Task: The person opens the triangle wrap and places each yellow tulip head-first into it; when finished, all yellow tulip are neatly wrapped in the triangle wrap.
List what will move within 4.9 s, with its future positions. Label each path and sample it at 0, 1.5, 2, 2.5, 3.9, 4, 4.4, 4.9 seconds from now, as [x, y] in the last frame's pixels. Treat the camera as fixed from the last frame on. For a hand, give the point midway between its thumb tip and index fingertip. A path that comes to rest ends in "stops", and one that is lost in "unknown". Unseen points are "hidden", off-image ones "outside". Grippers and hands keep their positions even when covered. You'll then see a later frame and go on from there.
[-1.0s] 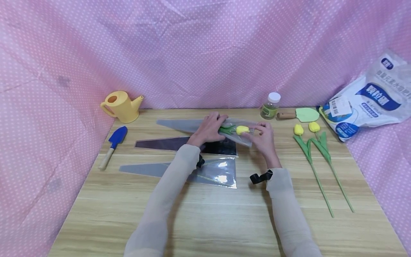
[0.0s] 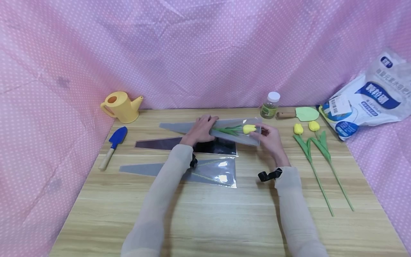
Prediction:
grey triangular flower wrap: [214, 130] [215, 128] [214, 128] [209, 125] [195, 120] stops
yellow tulip: [231, 130] [228, 128] [225, 128] [221, 124] [209, 119] stops
left hand: [216, 128] [217, 125] [216, 125] [212, 122] [194, 118] [194, 118] [192, 123] [199, 137]
right hand: [251, 129] [268, 123] [265, 120] [257, 126] [240, 124] [241, 124] [245, 132] [241, 141]

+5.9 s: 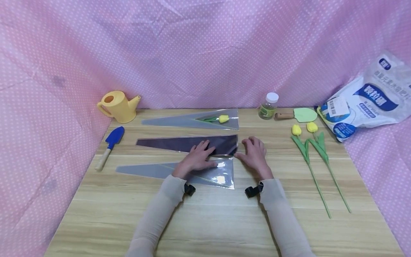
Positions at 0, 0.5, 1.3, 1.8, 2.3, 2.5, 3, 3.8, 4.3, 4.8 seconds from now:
right hand: [238, 149] [237, 138] [240, 133] [237, 134] [237, 134] [237, 135] [234, 137] [236, 140] stops

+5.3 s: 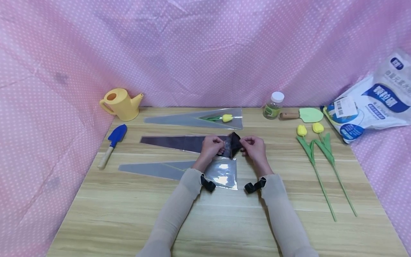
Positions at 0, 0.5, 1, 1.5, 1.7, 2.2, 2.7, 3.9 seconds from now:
right hand: [241, 141] [242, 138] [262, 134] [282, 137] [291, 139] [311, 145] [317, 156] [316, 172]

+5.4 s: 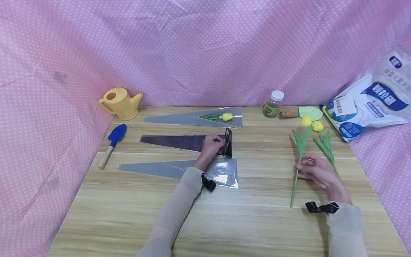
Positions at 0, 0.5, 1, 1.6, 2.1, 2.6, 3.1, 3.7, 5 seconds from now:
yellow tulip: [301, 156] [296, 153] [293, 146] [288, 138] [285, 134] [278, 131] [281, 132] [275, 132] [263, 132]
right hand: [300, 164] [294, 160] [290, 151] [283, 140] [279, 135] [270, 132] [272, 131] [266, 132] [259, 129]

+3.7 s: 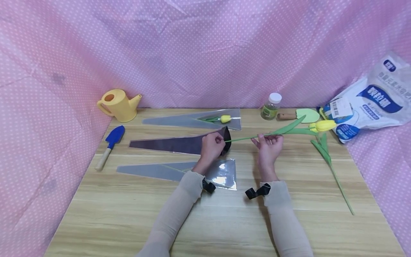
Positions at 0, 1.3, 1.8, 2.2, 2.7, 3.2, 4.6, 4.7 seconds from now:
yellow tulip: [273, 133] [261, 134] [258, 135] [249, 136] [242, 136] [235, 138] [226, 139] [225, 139]
right hand: [264, 133] [257, 130] [258, 131] [250, 132] [251, 133] [243, 135] stops

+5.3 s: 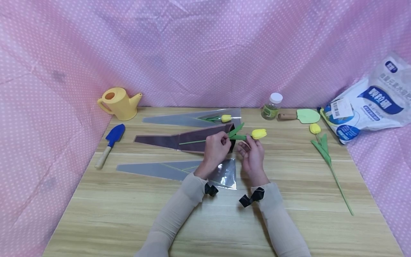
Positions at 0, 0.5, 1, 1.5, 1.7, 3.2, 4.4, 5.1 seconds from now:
dark purple triangular flower wrap: [188, 141] [189, 141] [190, 143] [193, 144] stops
yellow tulip: [222, 139] [218, 140] [215, 142] [218, 142] [219, 141] [220, 141] [210, 143] [200, 146]
left hand: [227, 140] [229, 141] [232, 141] [228, 134] [224, 135] [219, 139] stops

